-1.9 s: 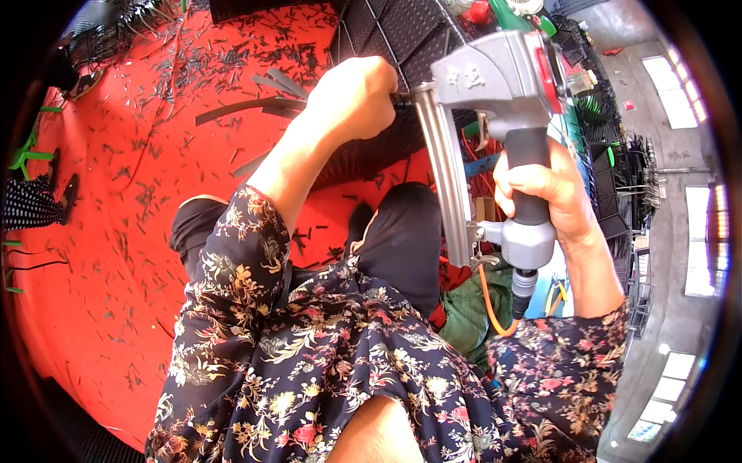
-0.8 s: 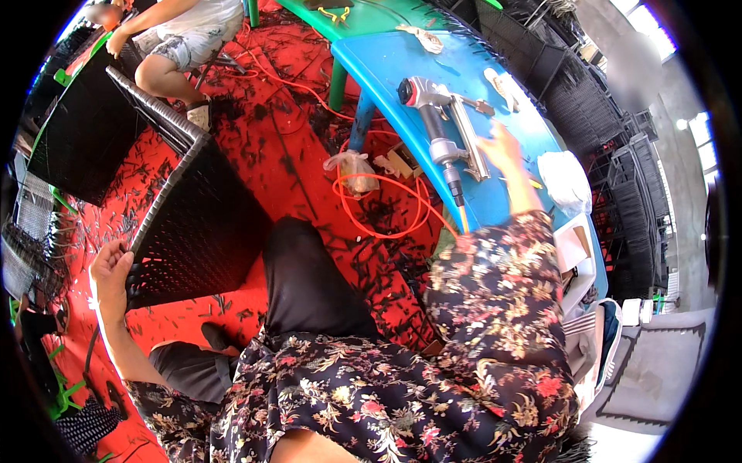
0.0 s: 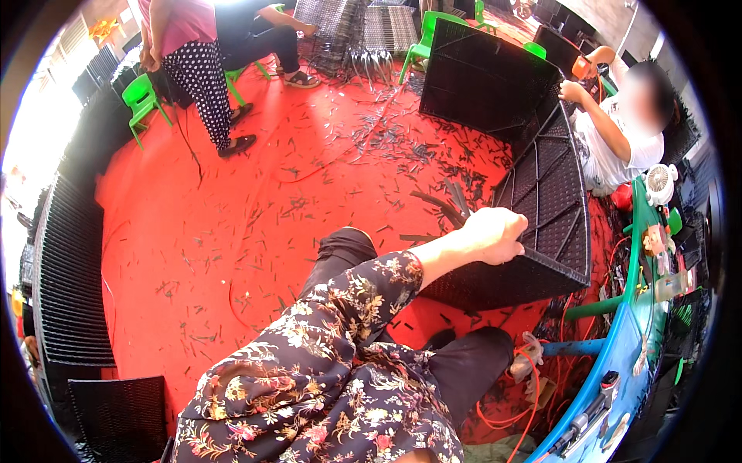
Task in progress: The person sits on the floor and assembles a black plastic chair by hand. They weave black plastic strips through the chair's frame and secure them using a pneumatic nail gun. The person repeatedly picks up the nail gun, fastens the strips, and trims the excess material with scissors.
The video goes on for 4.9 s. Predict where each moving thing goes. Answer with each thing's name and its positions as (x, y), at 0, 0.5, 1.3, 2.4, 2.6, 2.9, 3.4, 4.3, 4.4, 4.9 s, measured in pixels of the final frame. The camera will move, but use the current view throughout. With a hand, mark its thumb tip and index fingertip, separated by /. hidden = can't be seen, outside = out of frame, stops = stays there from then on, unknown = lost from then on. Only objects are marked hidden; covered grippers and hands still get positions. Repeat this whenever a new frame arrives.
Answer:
yellow-handled snips: (580, 440) (615, 342) (573, 244) (572, 244) (571, 243) (571, 243) (579, 236) (567, 269) (558, 258) (547, 263)
left hand: (519, 252)/(518, 230) (521, 259)/(516, 242) (522, 264)/(520, 245) (522, 267)/(524, 244) (521, 266)/(523, 244) (522, 267)/(522, 245) (521, 260)/(525, 241) (524, 247)/(524, 242) (518, 237)/(515, 236) (517, 237)/(519, 234)
right hand: (576, 455)/(587, 458) (602, 350)/(620, 332) (570, 254)/(580, 235) (570, 258)/(581, 238) (569, 257)/(580, 238) (569, 258)/(580, 237) (572, 251)/(581, 233) (555, 284)/(574, 251) (550, 278)/(567, 244) (539, 281)/(555, 254)

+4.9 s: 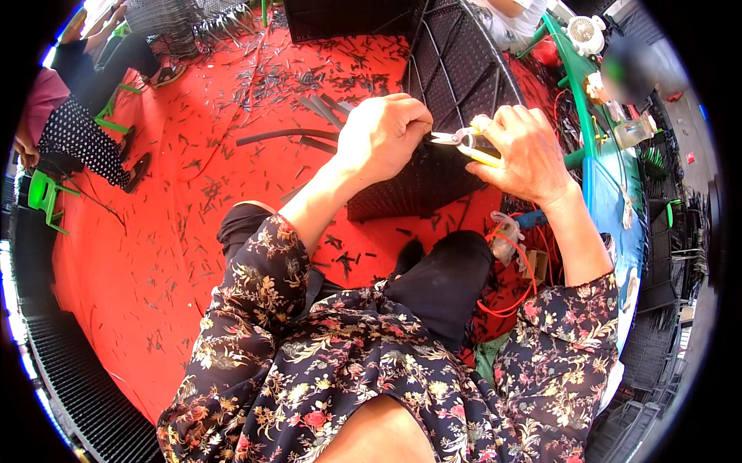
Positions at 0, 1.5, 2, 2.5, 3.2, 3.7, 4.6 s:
yellow-handled snips: (471, 146) hidden (554, 350) hidden hidden hidden hidden
black plastic weaving strip: (284, 133) (397, 209) (452, 118) (435, 134) (445, 134) (430, 143) (410, 93)
left hand: (423, 125)/(424, 120) (419, 288)/(423, 276) (427, 204)/(425, 197) (423, 157)/(415, 150) (435, 165)/(423, 152) (425, 176)/(414, 154) (420, 177)/(406, 164)
right hand: (476, 165)/(482, 127) (548, 216)/(556, 194) (439, 132)/(436, 132) (444, 121)/(444, 130) (458, 124)/(453, 129) (443, 122)/(439, 141) (397, 94)/(411, 107)

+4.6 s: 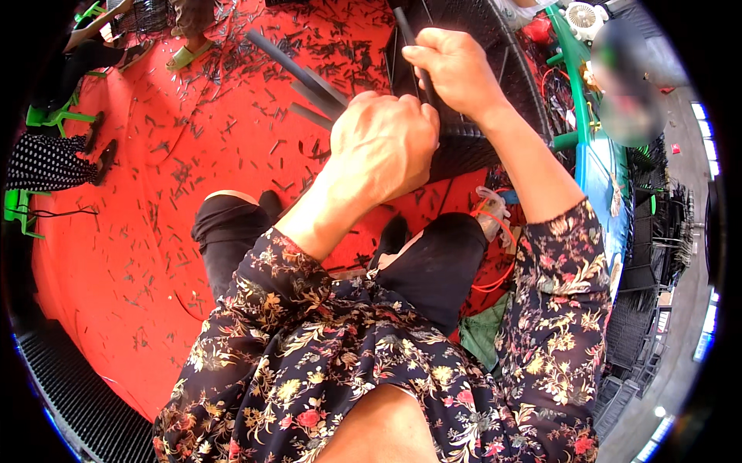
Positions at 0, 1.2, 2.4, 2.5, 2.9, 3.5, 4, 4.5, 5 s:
black plastic weaving strip: (415, 52) (408, 79) (424, 89) (415, 85) (408, 79) (398, 80) (400, 78) (405, 77) (410, 83)
left hand: (425, 145)/(410, 130) (420, 126)/(408, 117) (441, 137)/(447, 106) (436, 132)/(439, 103) (427, 128)/(429, 102) (420, 127)/(417, 100) (420, 128)/(419, 105) (425, 126)/(423, 102) (429, 129)/(429, 107)
right hand: (403, 51)/(417, 67) (407, 88)/(421, 91) (424, 101)/(436, 99) (416, 98)/(427, 95) (407, 94)/(420, 91) (399, 90)/(411, 89) (400, 91)/(411, 90) (407, 91)/(416, 88) (413, 95)/(422, 91)

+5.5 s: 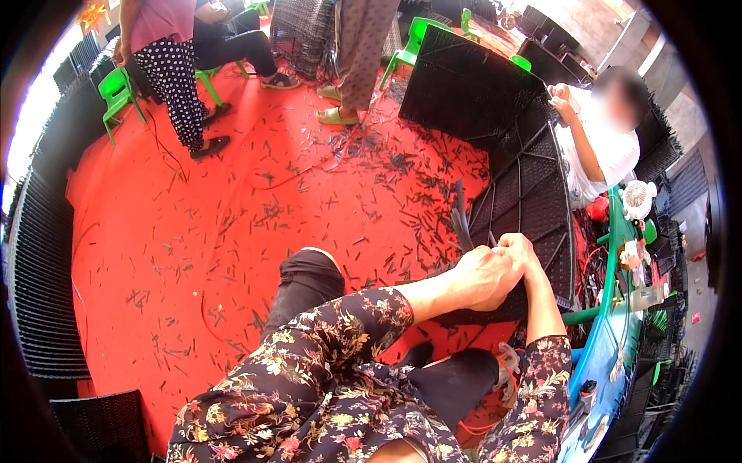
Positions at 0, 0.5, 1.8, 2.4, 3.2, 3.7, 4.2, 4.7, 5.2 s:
black plastic weaving strip: (494, 241) (494, 243) (494, 241) (494, 239) (495, 239) (495, 239) (494, 244) (505, 234) (540, 269)
left hand: (500, 285)/(504, 271) (502, 287)/(506, 274) (503, 284)/(505, 274) (502, 287)/(498, 273) (505, 289)/(498, 275) (505, 286)/(498, 276) (503, 288)/(497, 279) (492, 287)/(492, 278) (493, 280)/(492, 261)
right hand: (492, 253)/(498, 252) (492, 255)/(498, 252) (492, 253)/(498, 251) (493, 250)/(499, 249) (495, 251)/(500, 251) (495, 250)/(501, 249) (494, 253)/(499, 252) (501, 236)/(509, 243) (555, 250)/(549, 260)

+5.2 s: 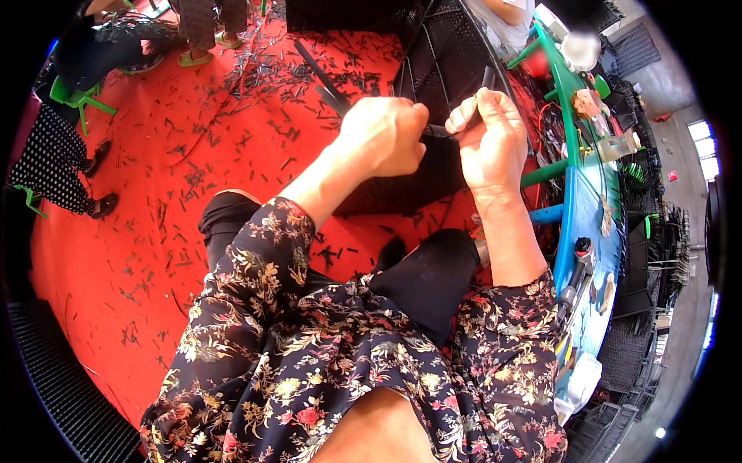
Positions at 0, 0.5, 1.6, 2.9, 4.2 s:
black plastic weaving strip: (470, 116) (426, 83) (403, 105) (399, 104) (414, 124)
left hand: (419, 147)/(410, 127) (429, 151)/(413, 138) (417, 140)/(406, 125) (415, 139)/(417, 132) (397, 154)/(423, 133)
right hand: (482, 88)/(478, 102) (414, 60)/(421, 75) (397, 78)/(404, 83) (403, 95)/(404, 93) (416, 138)/(400, 133)

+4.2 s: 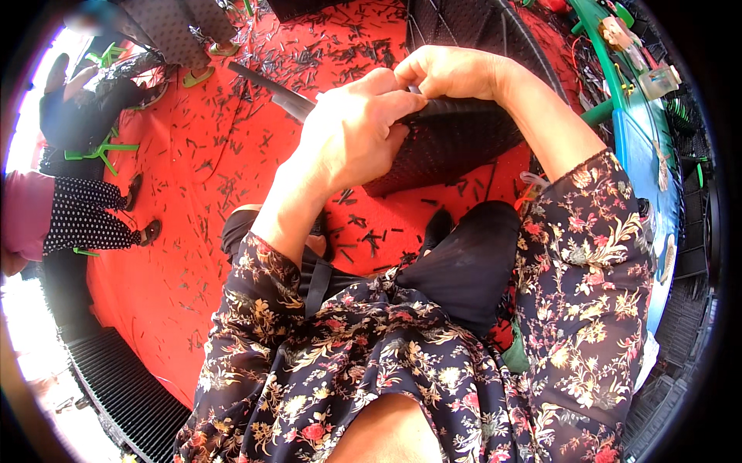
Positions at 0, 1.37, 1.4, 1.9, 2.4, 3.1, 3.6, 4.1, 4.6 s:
grey pneumatic nail gun: (636, 248) (636, 248) (636, 248) (636, 248) (636, 248) (636, 248) (638, 246) (630, 237) (599, 171)
black plastic weaving strip: (414, 90) (400, 96) (399, 95) (431, 86) (410, 78) hidden hidden hidden hidden
left hand: (397, 131)/(419, 101) (402, 109)/(410, 88) (404, 109)/(411, 88) (420, 116)/(402, 98) (429, 122)/(410, 105) (393, 102)/(389, 90) (384, 91)/(374, 83) (401, 101)/(384, 91) (410, 101)/(413, 87)
right hand: (420, 105)/(401, 104) (408, 111)/(412, 99) (409, 107)/(415, 97) (425, 47)/(432, 65) (398, 78)/(411, 81) (434, 119)/(446, 80) (626, 191)/(645, 199) (618, 232)/(623, 238) (593, 213)/(595, 200)

